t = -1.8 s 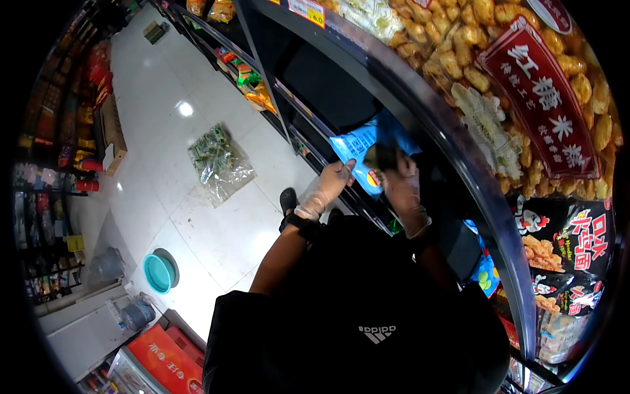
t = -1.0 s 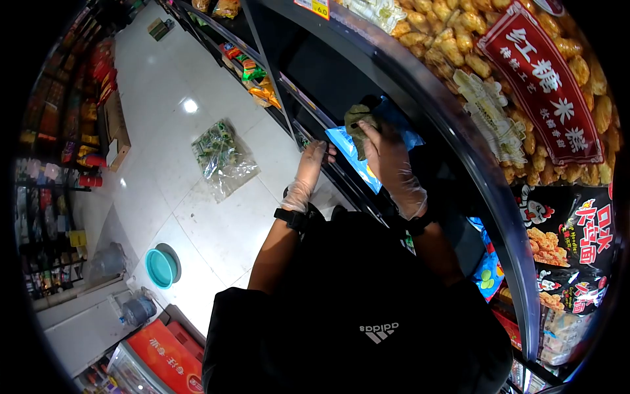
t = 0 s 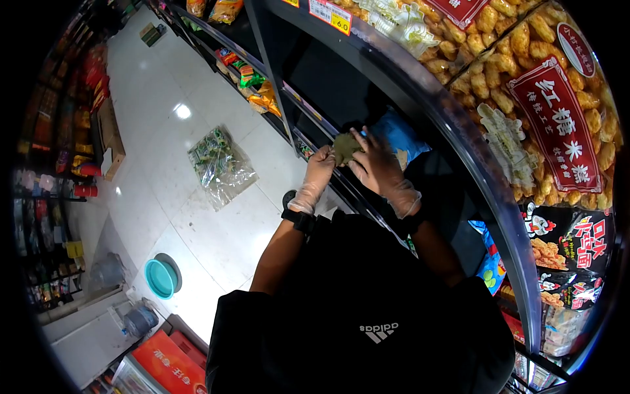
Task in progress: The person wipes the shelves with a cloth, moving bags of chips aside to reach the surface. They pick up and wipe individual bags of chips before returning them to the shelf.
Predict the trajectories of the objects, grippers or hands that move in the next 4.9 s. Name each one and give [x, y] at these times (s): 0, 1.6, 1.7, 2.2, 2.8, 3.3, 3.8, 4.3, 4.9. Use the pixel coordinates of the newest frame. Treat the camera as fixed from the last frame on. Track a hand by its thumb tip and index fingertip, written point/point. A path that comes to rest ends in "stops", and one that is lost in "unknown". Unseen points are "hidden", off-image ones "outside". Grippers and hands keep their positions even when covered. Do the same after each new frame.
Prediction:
blue Lay's chip bag: [392, 144] [386, 157] [378, 162] [388, 156] [380, 146] [382, 150] [384, 157] [387, 160] [399, 177]
olive green cloth: [346, 147] hidden [384, 134] [380, 151] [374, 173] [381, 182] [428, 192] [395, 215] [410, 227]
left hand: [335, 149]/[340, 150] [360, 158]/[361, 168] [362, 161]/[363, 170] [366, 162]/[363, 174] [363, 166]/[367, 172] [362, 165]/[369, 171] [367, 169]/[368, 182] [371, 175]/[373, 189] [392, 188]/[392, 201]
right hand: [354, 157]/[358, 151] [405, 126]/[402, 120] [391, 140]/[389, 132] [437, 143]/[440, 131] [389, 189]/[390, 171] [393, 194]/[392, 190] [431, 197]/[437, 187] [398, 188]/[388, 195] [410, 211]/[411, 207]

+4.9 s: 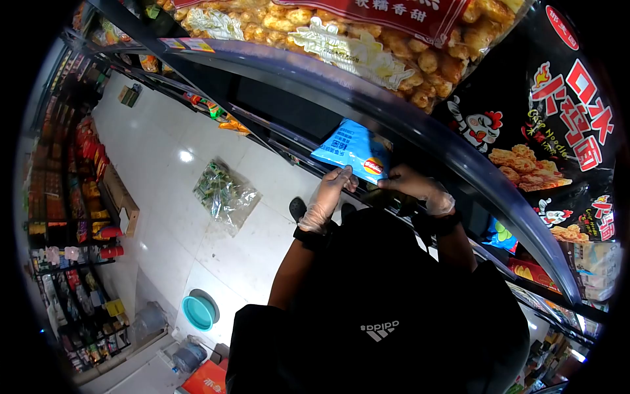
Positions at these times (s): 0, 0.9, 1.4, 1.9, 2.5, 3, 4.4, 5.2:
blue Lay's chip bag: [354, 151] [354, 152] [346, 147] [347, 139] [342, 139] [342, 141] [319, 135] [332, 135]
olive green cloth: [386, 198] [383, 197] [397, 174] [344, 161] [340, 138] [417, 171] [354, 115] hidden
left hand: [348, 164]/[354, 177] [338, 162]/[345, 175] [320, 159]/[327, 172] [326, 144]/[334, 156] [321, 141]/[327, 153] [329, 176]/[327, 162] [307, 147]/[299, 151] [305, 146]/[299, 151]
right hand: [378, 180]/[383, 177] [362, 178]/[365, 182] [420, 166]/[412, 157] [358, 167]/[359, 163] [361, 162]/[355, 155] [428, 174]/[425, 154] [362, 110]/[361, 102] [365, 110]/[359, 96]

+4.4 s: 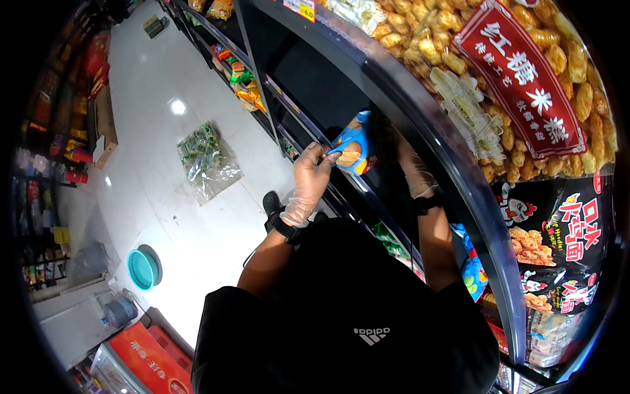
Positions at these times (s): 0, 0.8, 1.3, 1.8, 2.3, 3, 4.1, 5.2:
blue Lay's chip bag: [353, 145] [365, 150] [368, 149] [363, 154] [375, 146] [357, 139] [340, 152] [349, 152]
olive green cloth: [383, 138] hidden hidden [374, 129] [338, 163] hidden [363, 126] [369, 138]
left hand: [337, 151]/[328, 152] [335, 150]/[327, 152] [340, 156]/[332, 156] [343, 160]/[335, 160] [341, 165]/[335, 160] [323, 121]/[329, 122] [320, 138]/[321, 153] [325, 149]/[326, 163]
right hand: [392, 137]/[394, 129] [402, 140]/[401, 125] [397, 142]/[397, 129] [385, 148]/[382, 135] [368, 154]/[361, 144] [420, 158]/[432, 142] [360, 137]/[360, 121] [371, 145]/[369, 129]

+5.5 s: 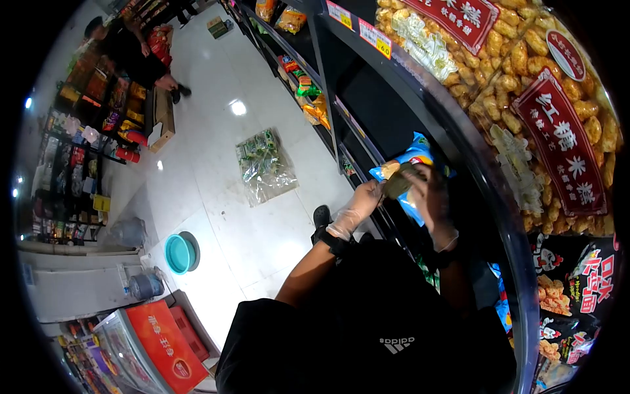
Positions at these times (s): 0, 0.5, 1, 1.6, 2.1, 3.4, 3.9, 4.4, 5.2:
blue Lay's chip bag: [411, 169] [415, 166] [415, 171] [412, 174] [410, 174] [448, 208] [446, 205] [432, 203] [423, 190]
olive green cloth: [400, 183] [390, 191] [402, 202] [404, 207] hidden [370, 322] [435, 305] [451, 224] [457, 216]
left hand: [384, 178]/[383, 190] [396, 190]/[395, 202] [393, 192]/[391, 205] [392, 192]/[389, 205] [368, 169]/[370, 194] [457, 215]/[468, 198] [447, 200]/[469, 197] [450, 204]/[468, 202] [438, 199]/[458, 201]
right hand: [413, 185]/[409, 171] [408, 193]/[403, 180] [410, 205]/[406, 194] [419, 205]/[410, 194] [482, 232]/[487, 226] [359, 323]/[386, 328] [445, 314]/[449, 302] [450, 211]/[461, 219] [459, 209]/[459, 219]

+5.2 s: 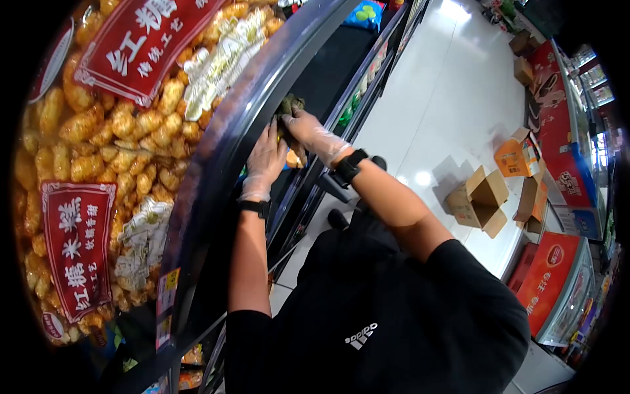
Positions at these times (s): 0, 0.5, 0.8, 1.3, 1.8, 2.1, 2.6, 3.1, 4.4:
blue Lay's chip bag: [283, 158] [283, 144] [286, 144] [289, 144] [291, 147] [291, 145] [291, 146] [270, 144] [285, 134]
olive green cloth: [289, 110] [335, 115] [306, 112] [313, 105] [317, 118] [312, 102] [304, 136] [320, 151] [305, 100]
right hand: [283, 111]/[291, 106] [335, 107]/[329, 101] [311, 108]/[308, 107] [307, 90]/[306, 84] [301, 102]/[299, 92] [310, 88]/[305, 85] [309, 132]/[301, 124] [307, 167]/[302, 161] [312, 99]/[312, 91]

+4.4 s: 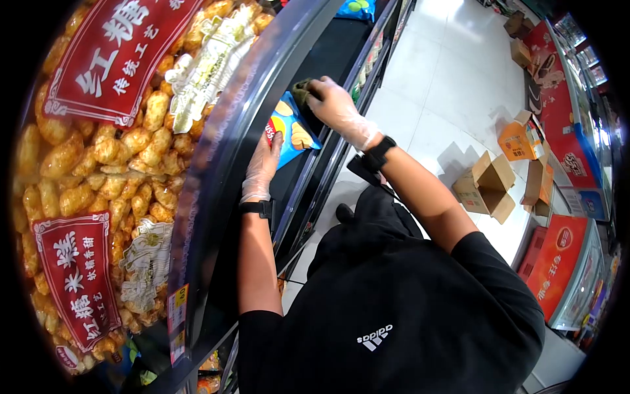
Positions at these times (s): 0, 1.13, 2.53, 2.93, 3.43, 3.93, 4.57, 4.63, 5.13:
blue Lay's chip bag: [286, 133] [293, 132] [267, 141] [270, 143] [270, 142] [276, 159] [282, 148] stops
olive green cloth: [304, 97] [334, 139] [311, 103] [298, 115] [318, 109] [319, 110] [290, 109] [312, 104] [313, 119]
left hand: [284, 130]/[267, 118] [268, 123]/[251, 112] [268, 133]/[256, 113] [271, 134]/[259, 113] [275, 136]/[260, 116] [276, 138]/[260, 116] [278, 143]/[264, 120] [277, 142]/[262, 119] [264, 136]/[263, 115]
right hand: [311, 95]/[310, 87] [341, 132]/[332, 127] [302, 122]/[306, 108] [293, 155]/[300, 121] [297, 138]/[323, 124] [288, 139]/[285, 114] [273, 96]/[274, 92] [270, 109]/[274, 106] [328, 151]/[312, 137]

